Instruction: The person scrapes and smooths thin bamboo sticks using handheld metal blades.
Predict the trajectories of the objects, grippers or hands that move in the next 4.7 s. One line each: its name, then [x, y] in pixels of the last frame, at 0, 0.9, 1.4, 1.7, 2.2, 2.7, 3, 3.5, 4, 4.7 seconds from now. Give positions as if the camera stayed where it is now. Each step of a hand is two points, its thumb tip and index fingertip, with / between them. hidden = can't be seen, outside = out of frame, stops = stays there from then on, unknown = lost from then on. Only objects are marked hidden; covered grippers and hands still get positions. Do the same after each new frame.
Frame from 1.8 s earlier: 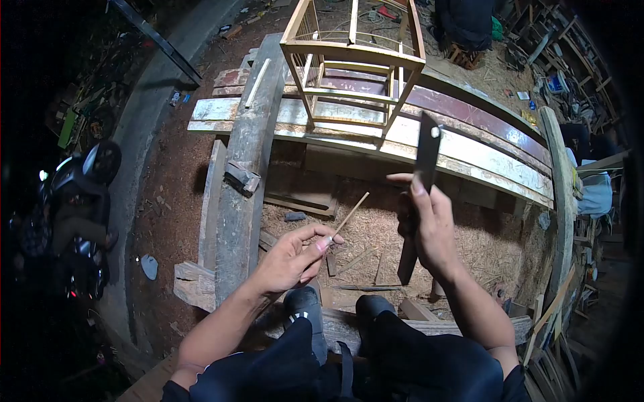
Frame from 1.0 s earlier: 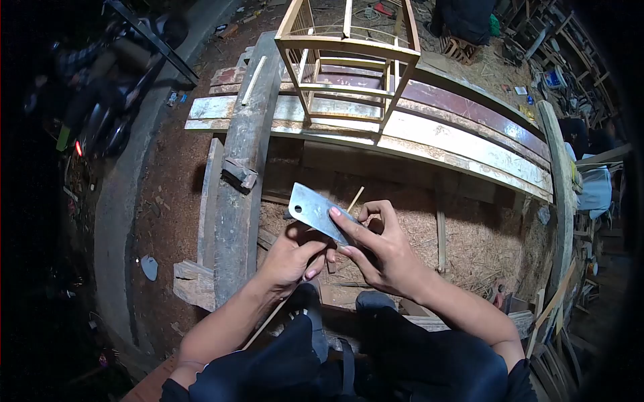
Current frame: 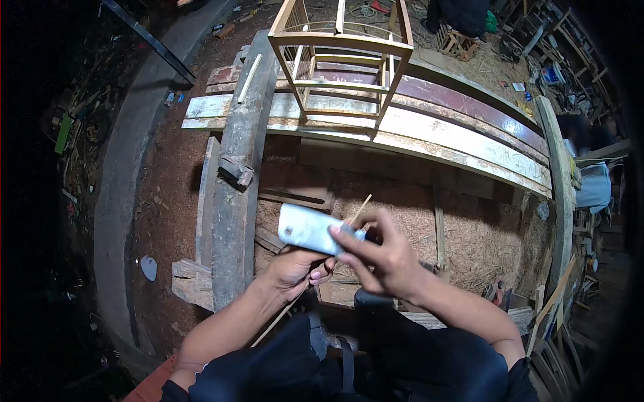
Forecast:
metal cleaver knife: [327, 234] [333, 217] [351, 203] [332, 230] [336, 233] [341, 236] [359, 213] [327, 254] [328, 251] [339, 236]
left hand: [334, 243]/[344, 237] [332, 240]/[330, 250] [335, 240]/[342, 240] [333, 246]/[341, 240] [340, 250]/[344, 262] [340, 256]/[347, 265] [338, 257]/[350, 256] [334, 254]/[345, 248] [330, 256]/[333, 267] [334, 252]/[343, 258]
right hand: [347, 254]/[336, 229] [348, 242]/[340, 215] [362, 227]/[357, 202] [352, 254]/[342, 233] [354, 254]/[347, 229] [354, 261]/[346, 238] [368, 235]/[367, 211] [345, 274]/[335, 252] [347, 272]/[336, 249] [354, 259]/[346, 236]

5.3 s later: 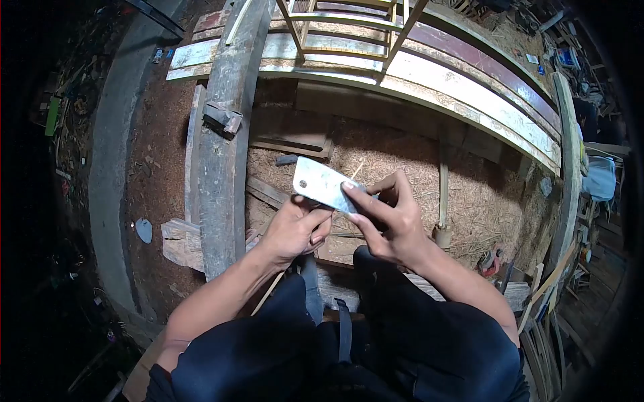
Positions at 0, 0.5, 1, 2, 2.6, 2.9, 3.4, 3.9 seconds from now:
metal cleaver knife: [338, 190] [348, 177] [345, 184] [359, 167] [352, 175] [386, 157] [332, 199] [340, 192]
left hand: [331, 211]/[329, 221] [335, 205]/[340, 214] [333, 204]/[337, 218] [335, 208]/[340, 208] [337, 210]/[347, 193] [343, 210]/[359, 190] [337, 210]/[348, 188] [332, 206]/[343, 193]
right hand: [355, 217]/[348, 186] [361, 209]/[359, 178] [362, 214]/[357, 182] [371, 194]/[371, 164] [369, 207]/[365, 175] [389, 185]/[391, 152] [350, 229]/[343, 196] [357, 222]/[351, 193]

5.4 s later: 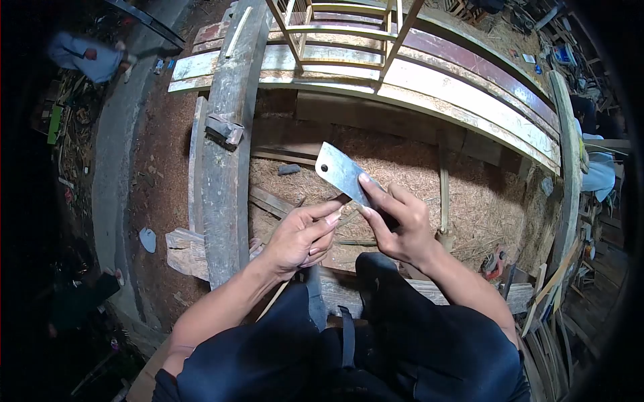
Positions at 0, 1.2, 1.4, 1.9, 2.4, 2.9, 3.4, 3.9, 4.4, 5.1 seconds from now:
metal cleaver knife: [354, 182] [358, 178] [354, 179] [353, 180] [338, 198] [338, 197] [342, 189] [344, 186] [388, 150] [336, 195]
left hand: [336, 215]/[340, 227] [334, 216]/[351, 214] [333, 214]/[349, 207] [334, 216]/[348, 208] [335, 224]/[349, 206] [335, 216]/[333, 231] [337, 214]/[349, 217] [331, 215]/[343, 213] [333, 211]/[348, 195] [325, 216]/[339, 195]
right hand: [365, 211]/[363, 179] [370, 205]/[371, 170] [363, 211]/[364, 177] [362, 210]/[361, 178] [357, 229]/[349, 198] [355, 227]/[346, 194] [359, 219]/[353, 187] [357, 218]/[351, 185] [390, 176]/[395, 145] [354, 226]/[346, 190]

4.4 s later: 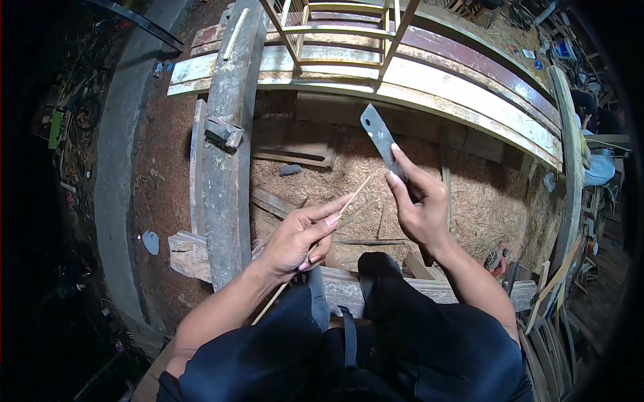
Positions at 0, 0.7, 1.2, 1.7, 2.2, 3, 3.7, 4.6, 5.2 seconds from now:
metal cleaver knife: [387, 151] [336, 197] [345, 186] [348, 183] [351, 179] [325, 216] [326, 215] [333, 200] [336, 195]
left hand: [333, 214]/[348, 197] [326, 219]/[339, 196] [328, 219]/[346, 198] [327, 218]/[349, 209] [328, 217]/[351, 214] [328, 220]/[348, 216] [327, 225]/[343, 203] [332, 224]/[341, 223] [331, 225]/[339, 230]
right hand: [390, 176]/[394, 146] [354, 228]/[346, 192] [358, 217]/[352, 183] [359, 222]/[352, 189] [365, 212]/[360, 179] [352, 241]/[337, 213] [353, 239]/[340, 208] [353, 231]/[343, 198] [356, 222]/[346, 191]

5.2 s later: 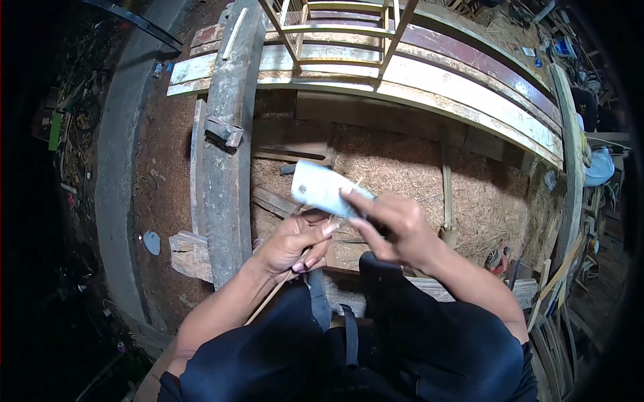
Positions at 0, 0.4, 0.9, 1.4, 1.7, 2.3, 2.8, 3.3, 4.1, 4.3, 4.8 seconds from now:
metal cleaver knife: [336, 195] [384, 152] [394, 187] [330, 206] [345, 183] [327, 212] [323, 213] [339, 194] [390, 165] [414, 159] [368, 161]
thin bamboo stick: [306, 252] [310, 251] [303, 245] [304, 245] [307, 247] [307, 249] [305, 249] [304, 250] [317, 244] [324, 238] [327, 222]
left hand: [332, 225]/[340, 229] [332, 223]/[350, 198] [325, 214]/[340, 189] [320, 222]/[330, 193] [326, 222]/[340, 194] [320, 219]/[337, 223] [322, 224]/[335, 226] [322, 213]/[336, 216] [341, 227]/[356, 218] [337, 227]/[354, 215] [330, 222]/[341, 196]
right hand: [356, 222]/[346, 191] [387, 177]/[390, 145] [415, 164]/[383, 188] [353, 233]/[342, 199] [359, 215]/[356, 177] [351, 237]/[339, 205] [347, 239]/[335, 204] [358, 224]/[354, 189] [367, 179]/[367, 192] [394, 163]/[387, 170] [375, 199]/[377, 157]

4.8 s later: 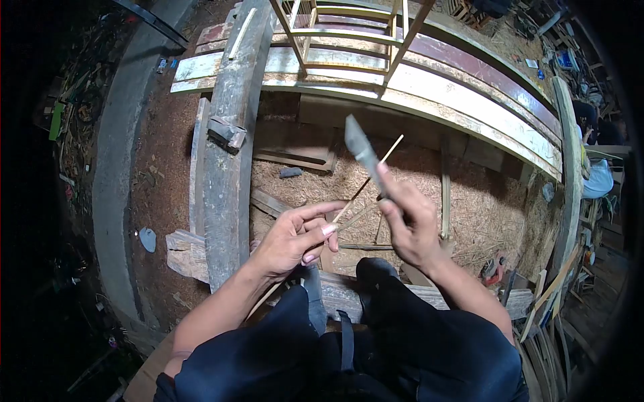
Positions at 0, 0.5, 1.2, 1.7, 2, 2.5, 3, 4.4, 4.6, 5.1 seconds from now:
metal cleaver knife: [373, 169] [324, 219] [319, 223] [324, 210] [322, 212] [322, 212] [357, 147] [270, 193] [253, 201] [218, 203]
thin bamboo stick: [329, 227] [329, 225] [329, 224] [329, 223] [329, 223] [326, 227] [276, 228] [134, 236] [143, 242] [152, 240]
left hand: [332, 228]/[343, 202] [325, 229]/[336, 204] [325, 231]/[336, 205] [328, 227]/[343, 210] [324, 228]/[339, 216] [325, 227]/[336, 212] [280, 229]/[288, 209] [108, 250]/[110, 241] [131, 244]/[131, 237] [164, 221]/[165, 212]
right hand: [378, 207]/[382, 165] [350, 247]/[334, 220] [346, 249]/[330, 220] [356, 238]/[338, 210] [351, 239]/[335, 209] [352, 237]/[335, 209] [337, 157]/[334, 158] [265, 199]/[272, 208] [255, 215]/[253, 192] [233, 219]/[224, 199]

